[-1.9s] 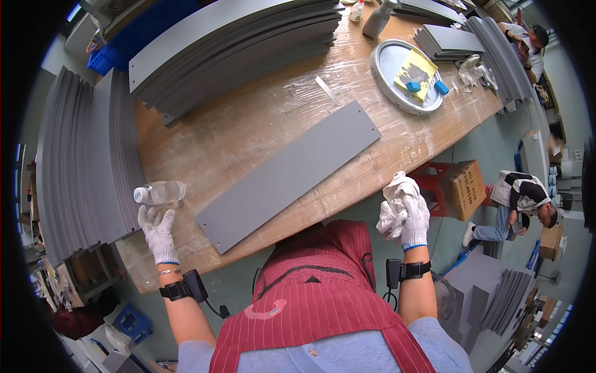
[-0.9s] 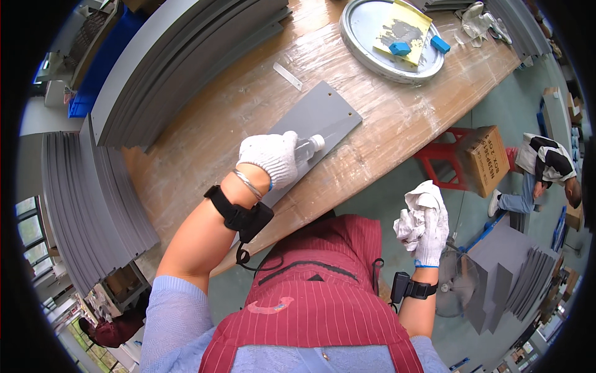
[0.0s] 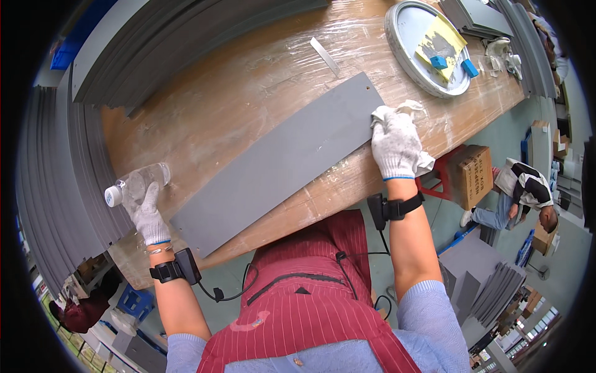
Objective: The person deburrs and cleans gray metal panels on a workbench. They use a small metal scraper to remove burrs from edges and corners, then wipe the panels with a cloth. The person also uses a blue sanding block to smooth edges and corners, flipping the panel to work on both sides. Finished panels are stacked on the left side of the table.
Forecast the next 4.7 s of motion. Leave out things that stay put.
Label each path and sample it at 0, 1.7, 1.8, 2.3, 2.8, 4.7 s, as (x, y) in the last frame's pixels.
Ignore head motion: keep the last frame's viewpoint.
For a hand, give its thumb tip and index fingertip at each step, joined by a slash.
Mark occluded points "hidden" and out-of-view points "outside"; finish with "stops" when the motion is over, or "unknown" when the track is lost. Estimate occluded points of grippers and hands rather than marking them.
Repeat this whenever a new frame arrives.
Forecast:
long gray panel: (277, 166) (260, 180) (265, 176) (259, 174) (288, 160) (275, 159)
white wiping cloth: (402, 117) (278, 164) (308, 129) (235, 171) (241, 205) (401, 124)
left hand: (154, 186)/(130, 181) (196, 239)/(193, 231) (206, 250)/(202, 239) (214, 245)/(211, 238) (214, 244)/(212, 237) (138, 245)/(155, 240)
right hand: (370, 130)/(373, 122) (254, 182)/(250, 175) (285, 141)/(284, 137) (215, 176)/(212, 167) (229, 218)/(224, 211) (407, 97)/(401, 85)

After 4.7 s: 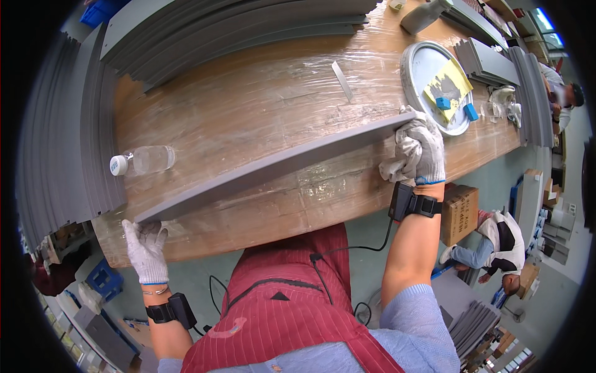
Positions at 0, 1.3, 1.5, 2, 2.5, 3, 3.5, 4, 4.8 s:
long gray panel: (279, 165) (280, 190) (269, 195) (267, 184) (251, 191) (250, 182) (258, 179) (273, 171) (273, 171)
clear plastic bottle with white cap: (143, 160) (143, 160) (143, 160) (143, 160) (143, 160) (143, 160) (143, 160) (135, 148) (178, 231)
white wiping cloth: (400, 154) (408, 161) (382, 154) (233, 193) (266, 181) (207, 259) (266, 157) (321, 133) (324, 133)
left hand: (126, 220)/(144, 220) (181, 231)/(172, 220) (181, 227)/(173, 216) (153, 220)/(185, 206) (152, 220)/(192, 205) (150, 223)/(187, 204) (174, 213)/(191, 204) (172, 156)/(154, 139) (184, 219)/(196, 212)
right hand: (410, 130)/(406, 119) (402, 151)/(406, 145) (357, 142)/(368, 131) (207, 207)/(199, 189) (254, 157)/(260, 142) (206, 258)/(205, 250) (260, 161)/(258, 156) (314, 128)/(314, 121) (314, 129)/(319, 119)

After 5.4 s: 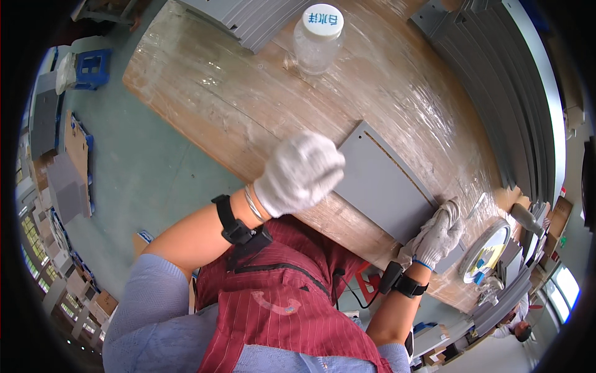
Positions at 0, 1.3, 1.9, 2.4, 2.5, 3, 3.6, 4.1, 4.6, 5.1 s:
long gray panel: (395, 197) (404, 220) (377, 207) (366, 200) (362, 196) (370, 200) stops
clear plastic bottle with white cap: (318, 40) (318, 40) (318, 40) (318, 40) (318, 40) (318, 40) (433, 214) (449, 226) (393, 52) (353, 47)
white wiping cloth: (438, 221) (364, 129) (434, 292) (431, 252) (412, 235) (438, 268) (432, 259) (427, 255) (420, 242) (421, 231)
left hand: (335, 167)/(333, 151) (334, 218)/(346, 209) (321, 207)/(333, 206) (317, 208)/(333, 203) (318, 208)/(333, 202) (270, 76)/(241, 44) (404, 219)/(415, 185) (434, 224)/(441, 199) (384, 84)/(384, 39) (328, 89)/(311, 53)
right hand: (441, 208)/(448, 199) (365, 143)/(367, 125) (452, 283)/(454, 284) (457, 229)/(460, 228) (447, 216)/(455, 213) (463, 258)/(464, 256) (460, 253)/(466, 254) (459, 250)/(466, 252) (451, 224)/(456, 221) (437, 204)/(446, 201)

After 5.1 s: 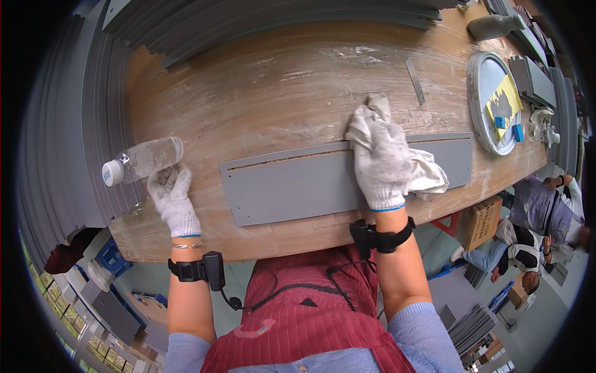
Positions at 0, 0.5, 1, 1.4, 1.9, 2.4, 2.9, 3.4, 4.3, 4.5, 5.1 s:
long gray panel: (340, 180) (328, 187) (298, 193) (343, 183) (308, 182) (349, 171) (353, 174) (352, 174) (311, 169) (302, 177) (301, 179)
white wiping cloth: (405, 157) (383, 159) (369, 170) (474, 163) (381, 53) (403, 49) stops
blue sanding block: (500, 122) (500, 122) (500, 122) (500, 122) (500, 122) (500, 122) (506, 117) (509, 121) (427, 174) (419, 188) (418, 187)
left hand: (188, 170)/(163, 162) (245, 179)/(235, 156) (233, 184)/(224, 164) (220, 186)/(213, 167) (239, 184)/(224, 160) (390, 182)/(401, 140) (393, 182)/(403, 144) (393, 179)/(402, 142) (204, 194)/(188, 177) (194, 210)/(182, 197) (201, 234)/(193, 220)
right hand: (359, 138)/(365, 124) (333, 147)/(336, 129) (335, 157)/(340, 136) (469, 144)/(472, 140) (446, 110)/(467, 72) (489, 125)/(507, 122) (503, 120)/(511, 117) (507, 124)/(516, 122) (431, 175)/(431, 166) (423, 193)/(424, 183) (425, 195)/(423, 186)

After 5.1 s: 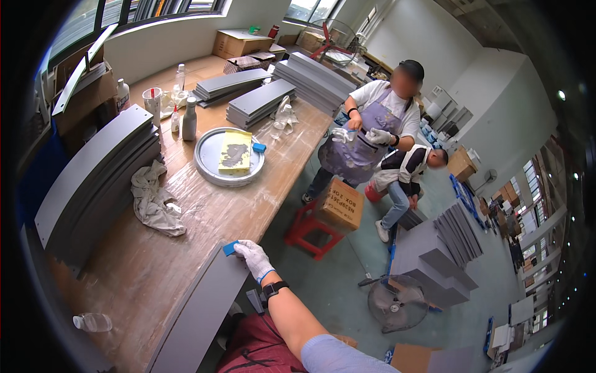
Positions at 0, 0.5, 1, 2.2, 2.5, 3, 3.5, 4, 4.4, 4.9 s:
long gray panel: (198, 314) (182, 300) (160, 275) (115, 306) (112, 308) (106, 312) (91, 295) (118, 301) (128, 322) (128, 327)
blue sanding block: (230, 248) (227, 234) (232, 205) (70, 276) (60, 274) (61, 281) (83, 317) (96, 322) (76, 306) (83, 309)
left hand: outside (123, 365)/(119, 358) (86, 318)/(88, 309) (68, 315)/(94, 280) (70, 313)/(101, 280) (69, 312)/(91, 276) (67, 308)/(95, 275) (101, 310)/(104, 288) (126, 335)/(113, 301) (128, 339)/(116, 304)
right hand: (238, 247)/(237, 244) (227, 230)/(224, 229) (239, 206)/(236, 202) (91, 287)/(68, 245) (75, 280)/(54, 252) (74, 283)/(53, 259) (103, 323)/(77, 303) (118, 331)/(90, 290) (93, 313)/(70, 281) (98, 315)/(77, 285)

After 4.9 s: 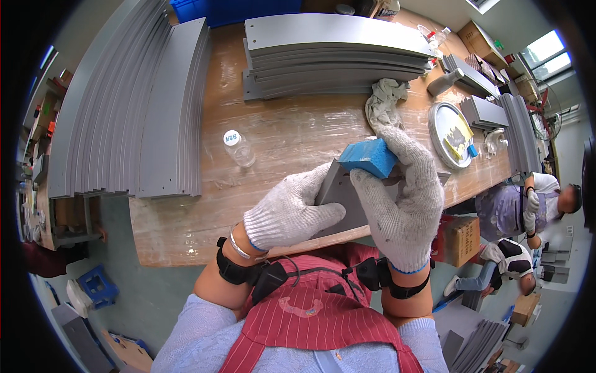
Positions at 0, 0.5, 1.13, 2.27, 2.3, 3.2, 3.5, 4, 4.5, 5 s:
long gray panel: (348, 200) (357, 207) (370, 199) (362, 192) (363, 192) (341, 197) (330, 204) (324, 207) (388, 202) (345, 213)
blue sanding block: (368, 158) (374, 173) (407, 147) (433, 175) (435, 175) (457, 177) (454, 175) (451, 174) (455, 208) (446, 226)
left hand: (340, 211)/(347, 169) (342, 222)/(359, 185) (335, 221)/(349, 185) (294, 206)/(292, 176) (292, 206)/(289, 175) (242, 207)/(235, 173) (227, 212)/(221, 182) (209, 204)/(211, 178) (261, 171)/(256, 154) (291, 150)/(289, 142)
right hand: (362, 174)/(388, 133) (372, 195)/(370, 137) (394, 172)/(414, 119) (425, 175)/(439, 168) (424, 175)/(438, 167) (454, 178)/(462, 175) (453, 177)/(458, 172) (453, 174)/(452, 169) (457, 209)/(455, 206) (448, 226)/(449, 226)

